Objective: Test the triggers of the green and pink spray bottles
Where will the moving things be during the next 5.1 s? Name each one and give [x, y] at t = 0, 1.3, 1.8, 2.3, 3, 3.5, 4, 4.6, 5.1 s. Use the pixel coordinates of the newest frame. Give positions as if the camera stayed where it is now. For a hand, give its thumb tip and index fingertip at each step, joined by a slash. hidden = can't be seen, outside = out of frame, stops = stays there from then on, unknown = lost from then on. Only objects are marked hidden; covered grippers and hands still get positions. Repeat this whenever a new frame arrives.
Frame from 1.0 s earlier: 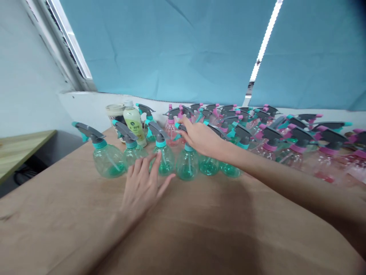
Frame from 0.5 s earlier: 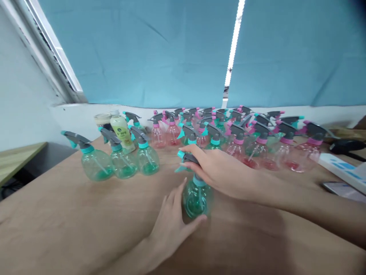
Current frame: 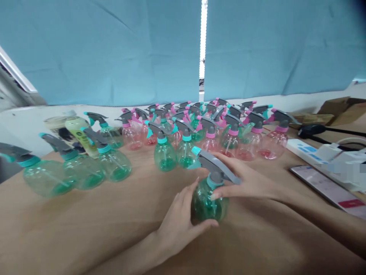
green spray bottle: [210, 191] [216, 167] [217, 168] [217, 170] [217, 169] [217, 170] [217, 170] [217, 169] [219, 167]
left hand: [216, 222]/[201, 180] [203, 199]/[200, 177] [200, 199]/[201, 180] stops
right hand: [212, 198]/[199, 159] [206, 153]/[214, 160] [207, 154]/[214, 163] [206, 158]/[201, 153] [205, 158]/[199, 153] [205, 158]/[200, 154] [206, 158]/[201, 155] [210, 154]/[215, 162] [210, 152]/[223, 159]

